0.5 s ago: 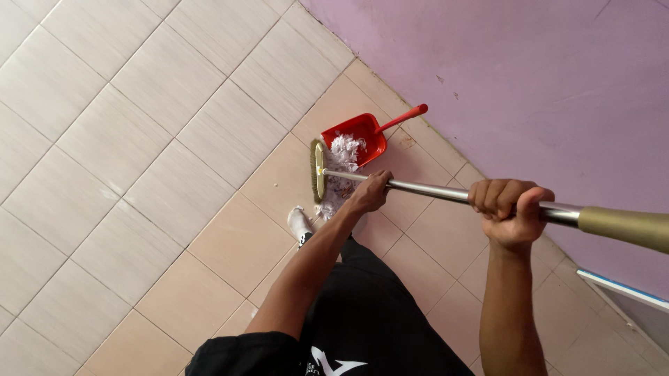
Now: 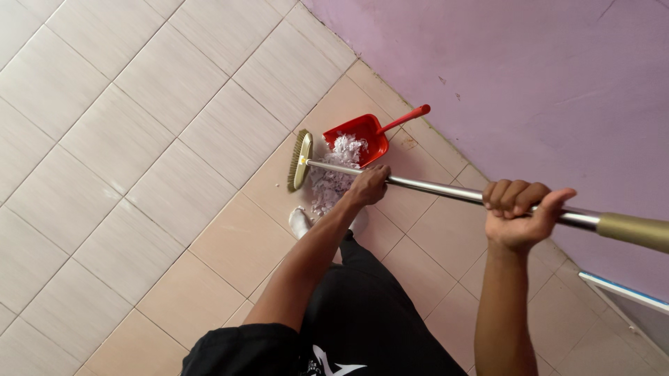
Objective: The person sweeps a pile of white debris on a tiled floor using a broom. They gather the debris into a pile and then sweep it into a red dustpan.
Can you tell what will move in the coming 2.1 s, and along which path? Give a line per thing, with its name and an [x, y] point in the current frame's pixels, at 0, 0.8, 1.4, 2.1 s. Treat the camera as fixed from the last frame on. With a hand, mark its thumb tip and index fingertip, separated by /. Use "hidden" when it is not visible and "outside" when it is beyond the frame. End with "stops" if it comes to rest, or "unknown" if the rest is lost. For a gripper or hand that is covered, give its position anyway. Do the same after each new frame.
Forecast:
broom with metal handle and olive head: [431, 188] [442, 201] [387, 173] [400, 181]
left hand: [384, 184]/[386, 177] [399, 193]/[403, 187] [338, 185]/[341, 178] [366, 182]/[366, 178]
right hand: [576, 194]/[520, 216] [587, 229]/[528, 241] [506, 139]/[465, 175] [509, 166]/[470, 196]

